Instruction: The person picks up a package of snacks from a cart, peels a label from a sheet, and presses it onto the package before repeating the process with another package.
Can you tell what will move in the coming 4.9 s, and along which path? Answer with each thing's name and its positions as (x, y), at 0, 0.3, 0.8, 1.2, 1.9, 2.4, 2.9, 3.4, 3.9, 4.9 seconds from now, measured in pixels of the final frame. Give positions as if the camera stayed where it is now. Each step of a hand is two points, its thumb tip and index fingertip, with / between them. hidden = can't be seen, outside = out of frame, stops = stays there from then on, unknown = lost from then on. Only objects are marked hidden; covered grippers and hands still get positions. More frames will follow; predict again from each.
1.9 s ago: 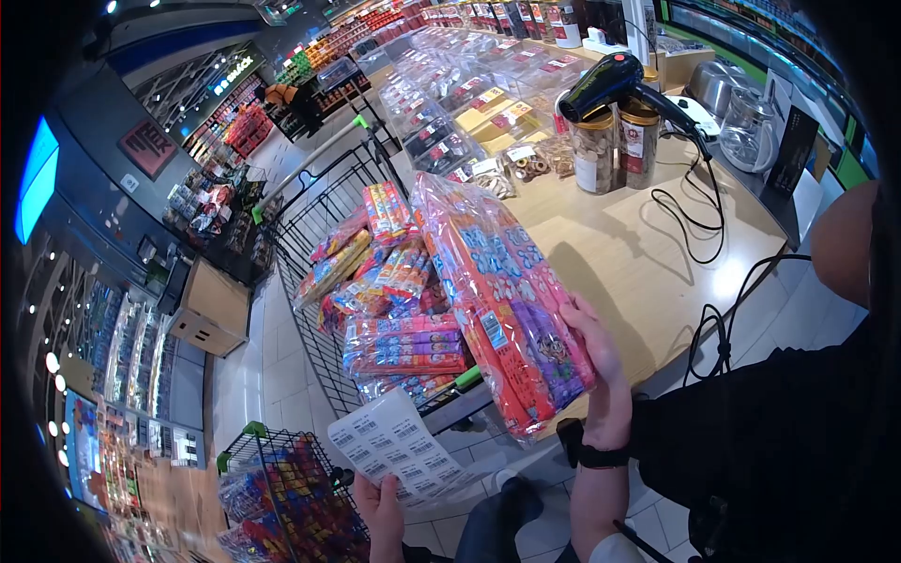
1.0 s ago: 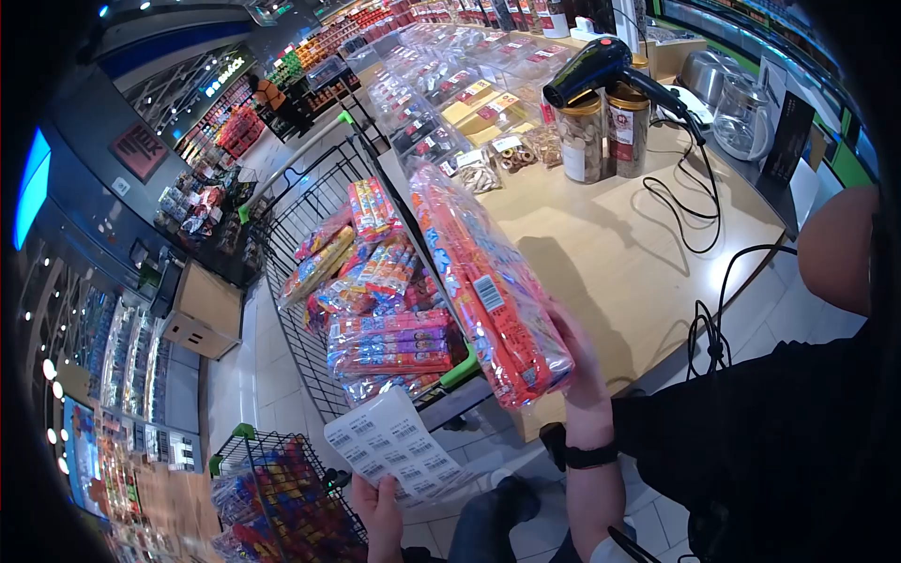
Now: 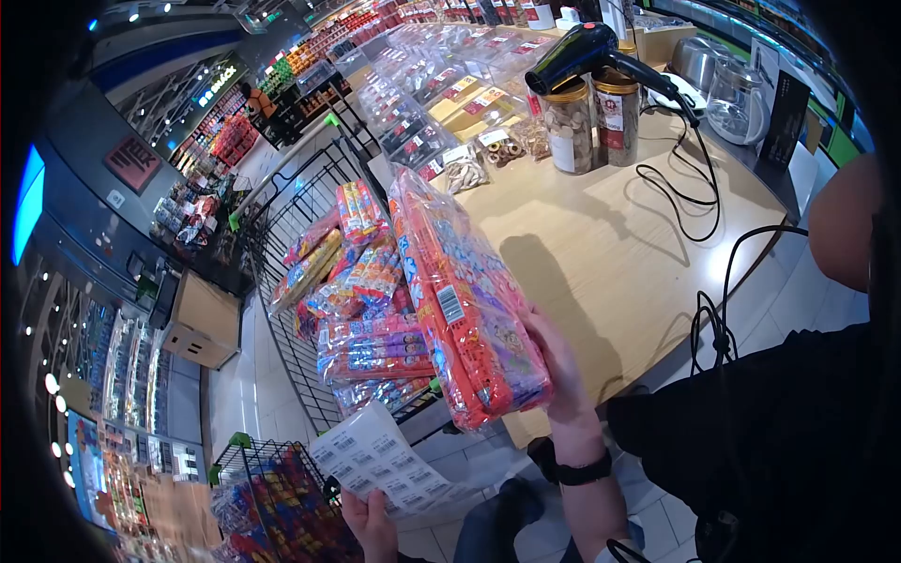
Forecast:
pink and purple snack package: (467, 301) (465, 306) (455, 312) (448, 318) (454, 312) (449, 315) (448, 316) (444, 316) (445, 318) (477, 314)
right hand: (526, 308)/(514, 316) (523, 315)/(512, 323) (512, 318)/(503, 325) (504, 319)/(495, 326) (506, 314)/(498, 321) (502, 313)/(491, 318) (504, 314)/(489, 315) (500, 316)/(486, 317) (504, 315)/(491, 322) (537, 310)/(517, 301)

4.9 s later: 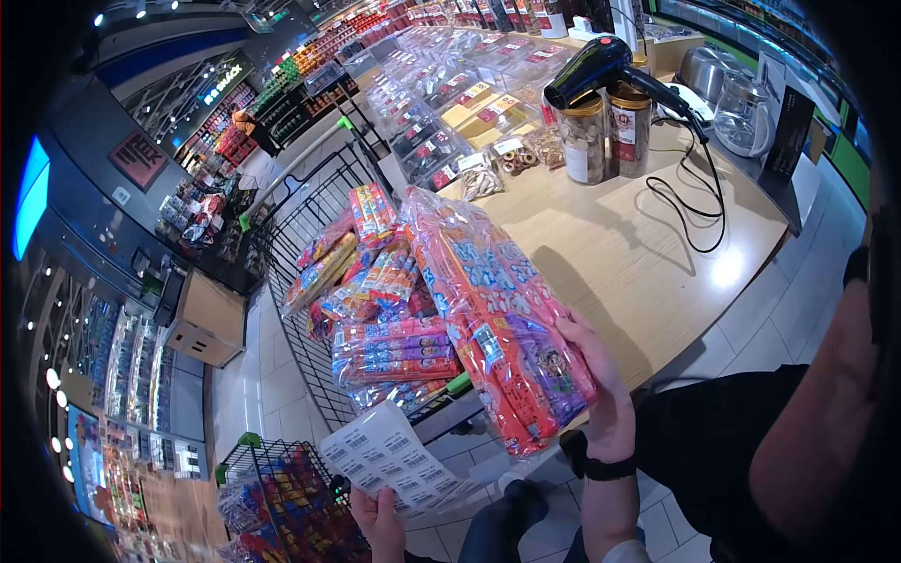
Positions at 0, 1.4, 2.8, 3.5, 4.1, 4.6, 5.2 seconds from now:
pink and purple snack package: (497, 321) (515, 359) (508, 353) stops
white sheet of barcode labels: (387, 460) (348, 417) (359, 377) (388, 352) (395, 352) (393, 355) (385, 352)
left hand: (390, 493)/(370, 467) (337, 447)/(329, 425) (341, 401)/(347, 384) (369, 378)/(372, 363) (379, 376)/(381, 362) (376, 379)/(378, 368) (369, 376)/(373, 365)
right hand: (558, 319)/(539, 310) (551, 354)/(568, 334) (470, 284)/(485, 269) (489, 278)/(491, 262) (490, 277)/(493, 267) (489, 271)/(491, 262) (489, 263)/(493, 262)

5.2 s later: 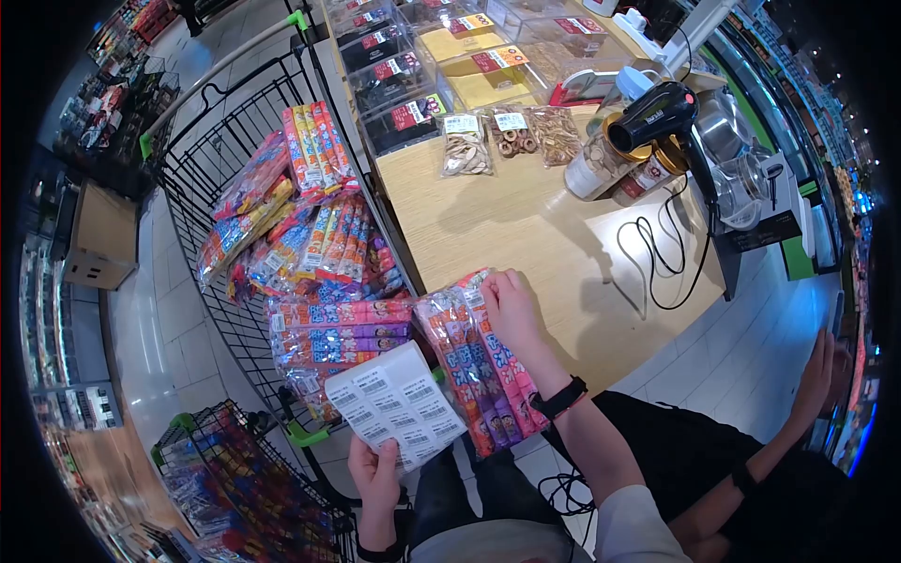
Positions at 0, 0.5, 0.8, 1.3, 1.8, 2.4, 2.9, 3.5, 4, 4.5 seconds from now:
white sheet of barcode labels: (394, 407) (387, 402) (385, 402) hidden hidden hidden (379, 403) (376, 406) (379, 408) (360, 398)
right hand: (486, 288)/(489, 286) (486, 291)/(489, 288) (485, 295)/(489, 286) (484, 290)/(489, 289) (484, 291)/(489, 291) (485, 295)/(488, 291) (482, 299)/(485, 292) (480, 303)/(482, 298) (484, 310)/(491, 297) (484, 358)/(510, 340)

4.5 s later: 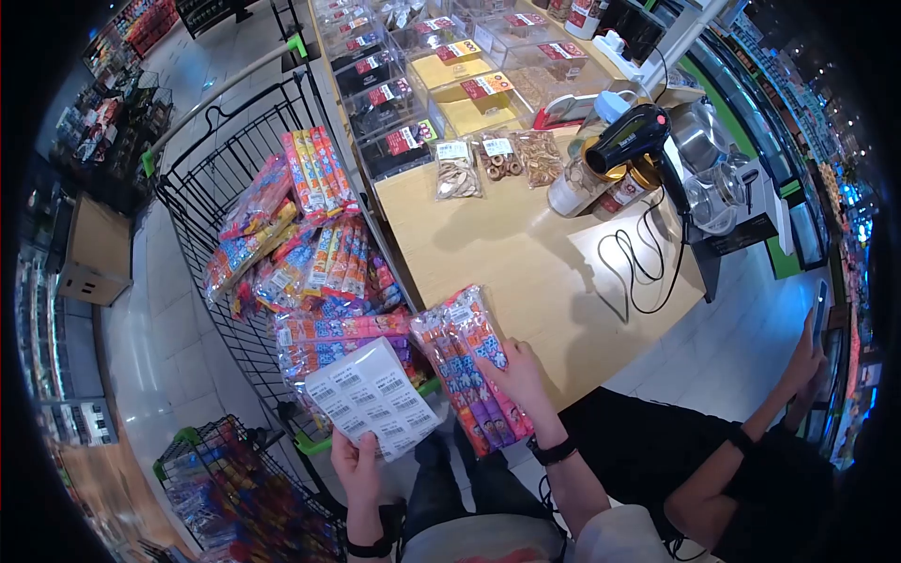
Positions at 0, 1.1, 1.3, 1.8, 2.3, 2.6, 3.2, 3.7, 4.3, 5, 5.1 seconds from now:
pink and purple snack package: (470, 370) (489, 321) (497, 333) (523, 338) stops
white sheet of barcode labels: (372, 400) (405, 409) (416, 419) (404, 434) (413, 412) (428, 384) (404, 387) (401, 396) (396, 406) (406, 407) (410, 403)
left hand: (366, 433)/(355, 412) (399, 447)/(378, 419) (411, 460)/(390, 434) (405, 475)/(382, 451) (409, 455)/(386, 427) (413, 411)/(398, 386) (392, 417)/(402, 404) unknown
right hand: (480, 363)/(502, 346) (532, 274)/(496, 283) (537, 284)/(500, 292) (554, 293)/(516, 308) (552, 292)/(516, 303) (553, 286)/(517, 299) (560, 287)/(525, 297) stops

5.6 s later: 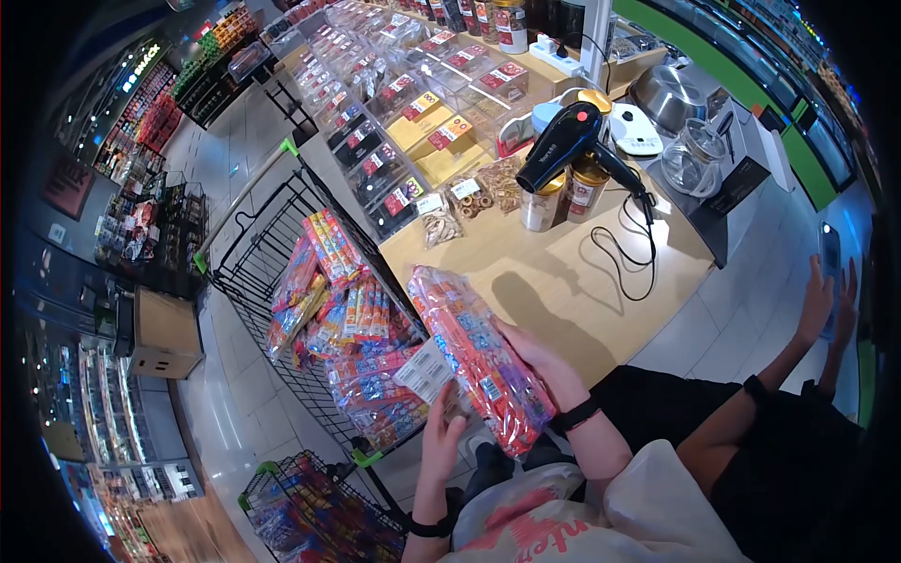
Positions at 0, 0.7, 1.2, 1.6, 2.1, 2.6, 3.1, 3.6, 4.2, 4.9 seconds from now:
pink and purple snack package: (479, 358) (484, 351) (492, 340) (487, 344) (487, 350) (484, 354) (477, 358) (466, 379) (468, 394) (470, 398)
white sheet of barcode labels: (427, 372) (430, 345) (437, 336) (435, 340) (433, 346) (430, 351) (422, 356) hidden hidden hidden
small white label sticker: hidden hidden hidden hidden hidden hidden hidden (451, 305) (461, 327) (464, 332)
left hand: (459, 415)/(448, 385) (504, 373)/(482, 355) (516, 366)/(488, 347) (516, 370)/(487, 352) (514, 374)/(483, 356) (510, 380)/(478, 358) (499, 383)/(473, 362) (476, 411)/(461, 391) (478, 434)/(462, 411) (478, 434)/(465, 412)
right hand: (493, 319)/(478, 327) (495, 311)/(477, 327) (502, 301)/(481, 312) (499, 304)/(479, 318) (500, 306)/(483, 318) (498, 312)/(484, 321) (491, 317)/(480, 322) (491, 336)/(498, 328) (471, 331)/(472, 318) (478, 333)/(477, 330)

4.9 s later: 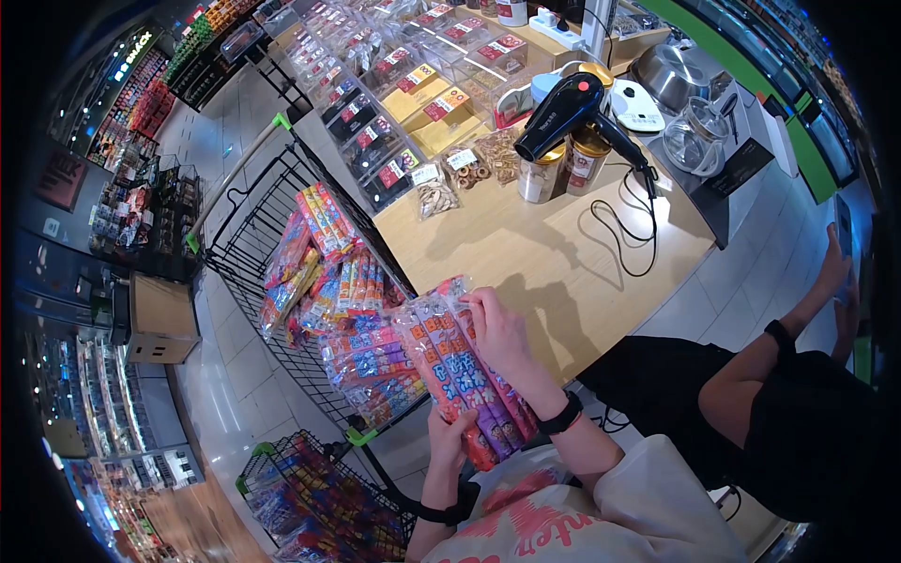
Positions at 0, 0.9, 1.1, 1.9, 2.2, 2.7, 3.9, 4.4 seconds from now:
pink and purple snack package: (466, 373) (444, 380) (437, 386) (430, 404) (432, 405) (456, 402) (478, 390) (478, 390)
small white label sticker: (460, 303) (548, 317) (551, 329) (541, 341) stops
left hand: (475, 411)/(461, 388) (450, 421)/(440, 402) (444, 424)/(433, 405) (434, 437)/(420, 416) (436, 442)/(424, 421) (464, 438)/(455, 414) (453, 458)/(429, 426) (458, 446)/(414, 420)
right hand: (474, 304)/(474, 301) (545, 317)/(557, 313) (550, 330)/(557, 327) (544, 343)/(545, 335) (550, 332)/(551, 320) (489, 405)/(491, 380) (476, 411)/(474, 394) (474, 430)/(471, 420)

